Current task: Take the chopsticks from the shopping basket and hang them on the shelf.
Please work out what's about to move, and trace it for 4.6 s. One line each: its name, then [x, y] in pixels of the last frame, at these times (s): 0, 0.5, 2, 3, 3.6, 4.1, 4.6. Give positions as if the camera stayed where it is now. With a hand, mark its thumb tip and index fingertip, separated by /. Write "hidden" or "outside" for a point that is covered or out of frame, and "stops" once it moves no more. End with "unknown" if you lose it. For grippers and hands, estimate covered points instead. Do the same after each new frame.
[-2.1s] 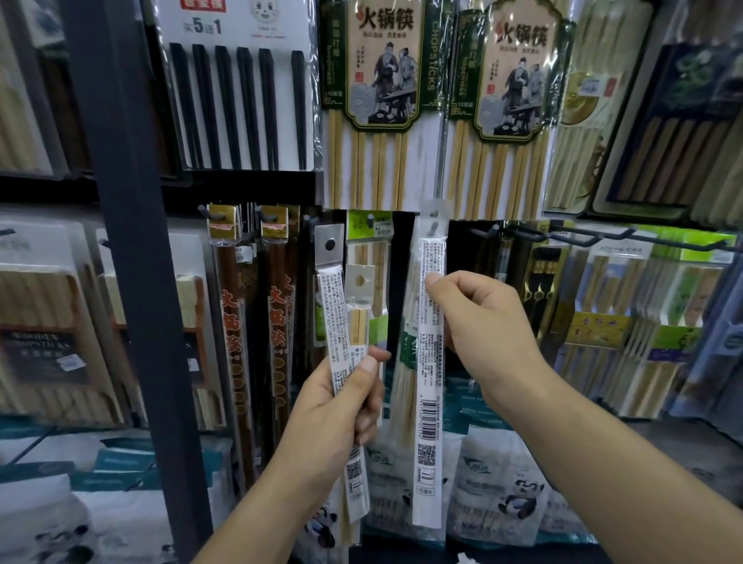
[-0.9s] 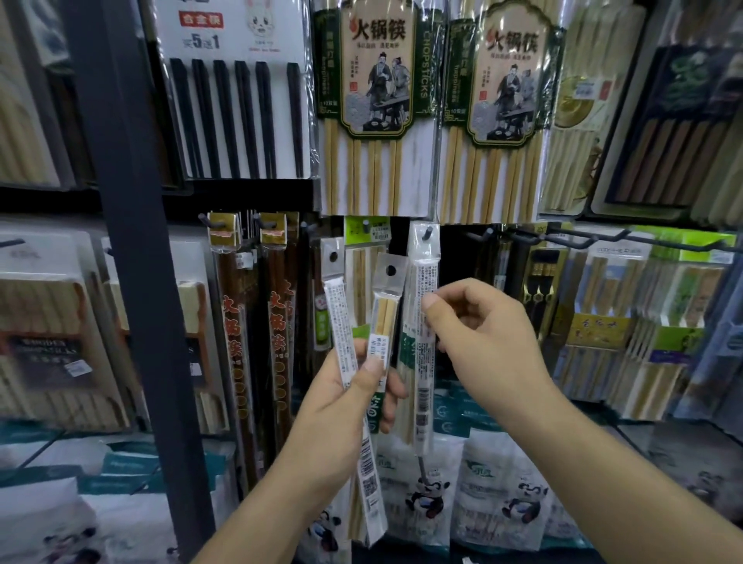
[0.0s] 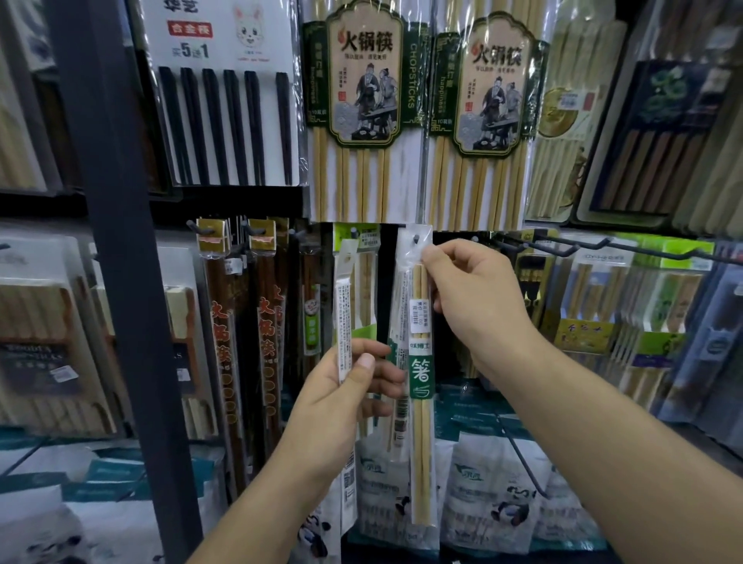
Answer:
green-label bamboo chopstick pack: [420, 374] [416, 357] hidden hidden hidden hidden hidden
green-label bamboo chopstick pack: [346, 384] [345, 381] [406, 356] [399, 329] [404, 325] hidden hidden
left hand: [365, 356]/[387, 355] [349, 333]/[377, 366] [409, 359]/[405, 368] [402, 275]/[405, 268] [343, 484]/[349, 467] outside outside
right hand: [427, 245]/[415, 270] [423, 245]/[419, 278] [431, 260]/[429, 282] [408, 287]/[409, 267] [427, 501]/[419, 493] outside outside

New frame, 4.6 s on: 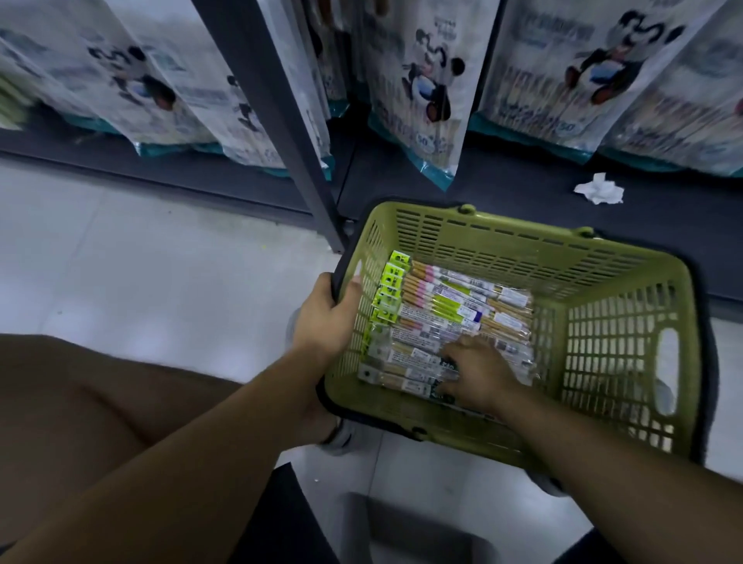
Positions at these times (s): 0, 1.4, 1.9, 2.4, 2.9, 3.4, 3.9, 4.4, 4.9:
green-label bamboo chopstick pack: hidden [323, 308] [326, 300] [326, 301] [327, 302] [373, 317] [367, 306] [324, 300] [325, 296]
left hand: [357, 274]/[350, 294] [341, 254]/[342, 272] [345, 252]/[345, 268] [345, 250]/[346, 267] [346, 251]/[346, 267] [401, 262]/[400, 271] [370, 246]/[388, 263] [351, 244]/[344, 266] [352, 251]/[345, 266]
right hand: [434, 387]/[439, 352] [444, 347]/[451, 321] [445, 354]/[442, 342] [434, 356]/[434, 343] [434, 379]/[436, 357] [416, 286]/[412, 291] [374, 303]/[372, 269] [444, 391]/[445, 374] [447, 398]/[449, 391]

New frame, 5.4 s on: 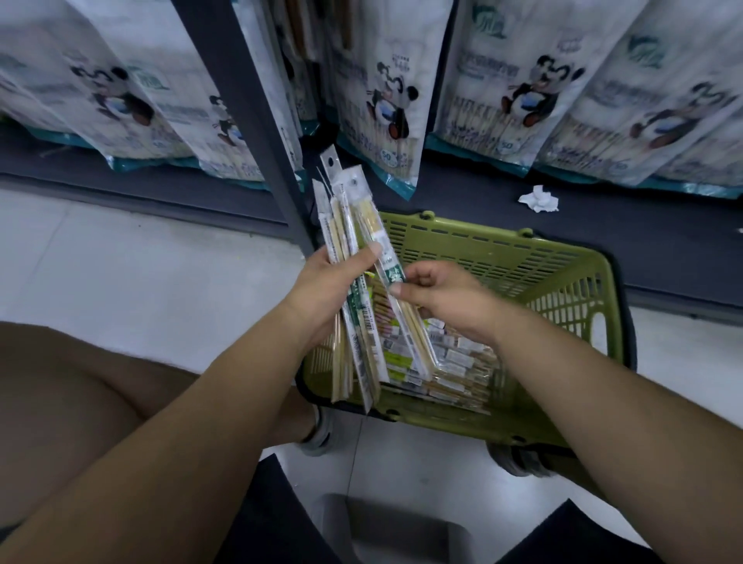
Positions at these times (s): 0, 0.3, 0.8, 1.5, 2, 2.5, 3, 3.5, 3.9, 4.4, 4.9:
green-label bamboo chopstick pack: [391, 273] [412, 223] outside hidden hidden hidden hidden hidden hidden hidden hidden
green-label bamboo chopstick pack: [345, 291] [375, 256] outside hidden hidden hidden hidden outside outside hidden hidden
left hand: [377, 247]/[373, 252] [412, 200]/[403, 198] outside unknown
right hand: [387, 290]/[393, 291] [403, 246]/[419, 244] unknown

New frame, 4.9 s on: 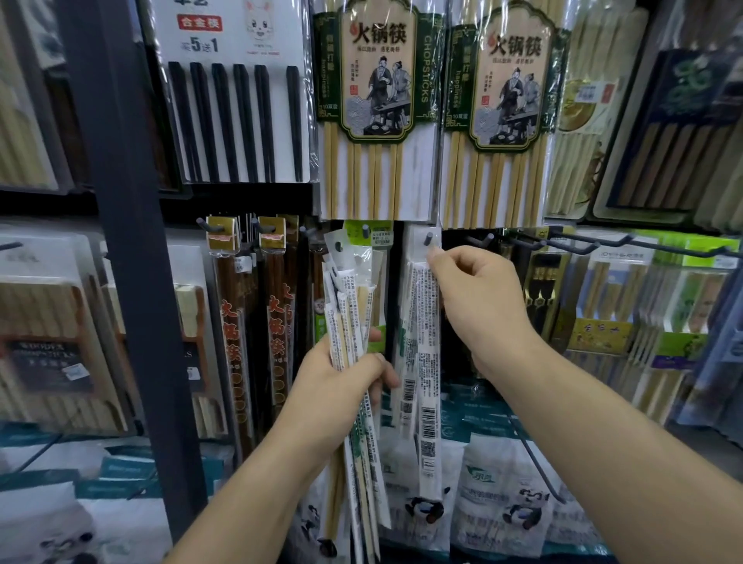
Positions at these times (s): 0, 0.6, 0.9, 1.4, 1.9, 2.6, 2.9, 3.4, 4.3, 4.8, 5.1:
green-label bamboo chopstick pack: [428, 363] [414, 352] hidden hidden hidden hidden hidden hidden hidden hidden hidden
green-label bamboo chopstick pack: hidden [387, 369] [414, 360] [428, 365] [412, 351] hidden hidden hidden hidden hidden hidden
green-label bamboo chopstick pack: hidden [363, 381] [367, 380] [373, 381] [389, 370] [413, 356] [422, 364] [416, 341] hidden hidden hidden
green-label bamboo chopstick pack: hidden hidden hidden hidden [371, 382] [361, 376] [373, 379] [391, 381] [423, 360] [411, 352] [411, 352]
green-label bamboo chopstick pack: hidden hidden hidden hidden hidden [352, 397] [358, 400] [365, 404] [354, 407] [379, 398] [400, 384]
left hand: [383, 358]/[386, 341] [384, 344]/[394, 331] [375, 344]/[389, 339] [381, 348]/[390, 339] [402, 355]/[398, 342] [382, 349]/[392, 337] [378, 337]/[388, 319] [395, 353]/[401, 330] [378, 339]/[386, 316] [404, 351]/[417, 344] [390, 340]/[401, 318]
right hand: [434, 246]/[439, 286] [407, 276]/[400, 296] [434, 241]/[424, 271] [434, 248]/[433, 283] [405, 276]/[399, 301] [436, 240]/[425, 269] [436, 244]/[434, 281] [417, 264]/[408, 275] [439, 257]/[434, 279] [388, 295]/[391, 304] [422, 263]/[411, 280]

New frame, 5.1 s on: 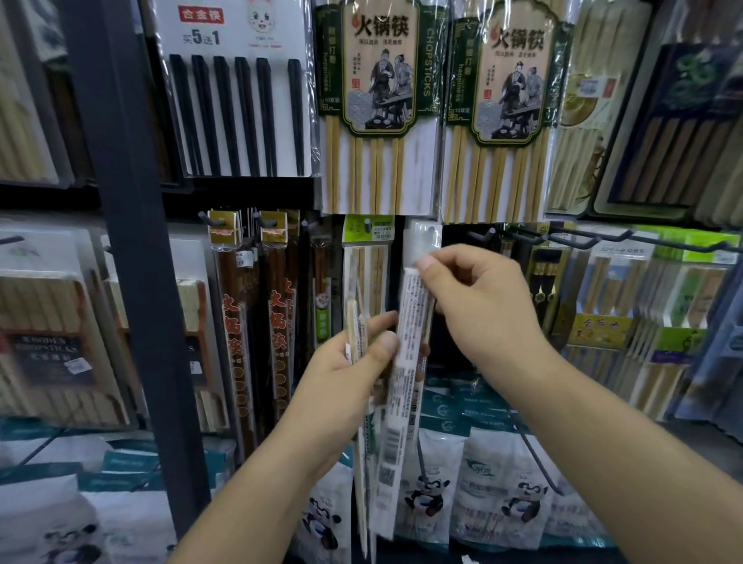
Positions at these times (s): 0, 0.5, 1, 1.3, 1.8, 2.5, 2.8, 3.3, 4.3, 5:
green-label bamboo chopstick pack: [402, 378] [432, 363] [422, 346] hidden hidden hidden hidden hidden hidden hidden
green-label bamboo chopstick pack: [367, 407] [362, 413] [390, 415] [407, 380] [420, 351] [419, 346] hidden hidden hidden hidden
green-label bamboo chopstick pack: [359, 409] [352, 413] [362, 411] [358, 406] [354, 390] [392, 384] [412, 369] [419, 362] [407, 346] [404, 332]
left hand: [391, 334]/[402, 312] [377, 324]/[390, 321] [395, 342]/[411, 335] [387, 331]/[409, 328] [390, 317]/[374, 350] [400, 327]/[410, 338] [415, 327]/[423, 322] [423, 352]/[422, 334] [416, 272]/[413, 259] [419, 254]/[419, 243]
right hand: [423, 257]/[412, 275] [435, 237]/[432, 261] [414, 277]/[411, 297] [432, 251]/[424, 273] [441, 229]/[437, 261] [430, 264]/[421, 277] [435, 246]/[429, 269] [442, 235]/[440, 269] [428, 281]/[433, 257] [421, 274]/[428, 248]

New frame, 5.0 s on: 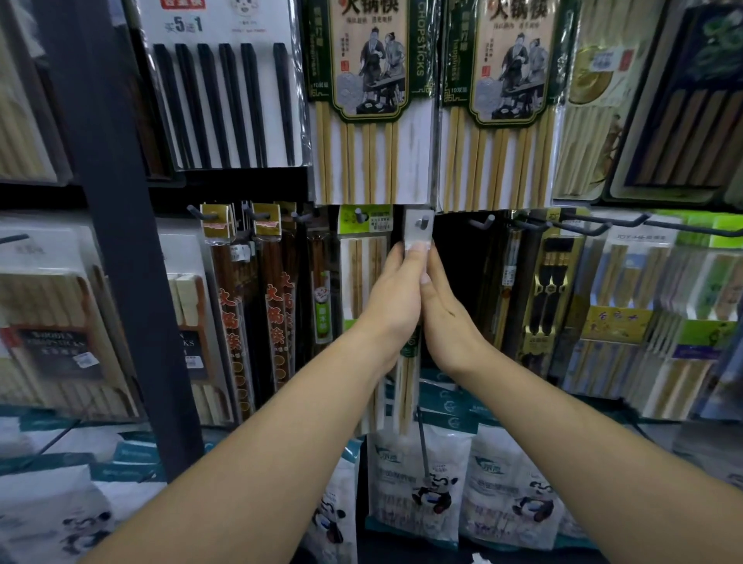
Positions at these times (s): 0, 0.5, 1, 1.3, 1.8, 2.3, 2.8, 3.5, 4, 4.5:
left hand: [417, 244]/[419, 234] [395, 338]/[392, 314] outside outside outside outside outside outside outside outside
right hand: [419, 266]/[428, 238] [458, 335]/[458, 303] outside outside outside outside outside outside outside outside

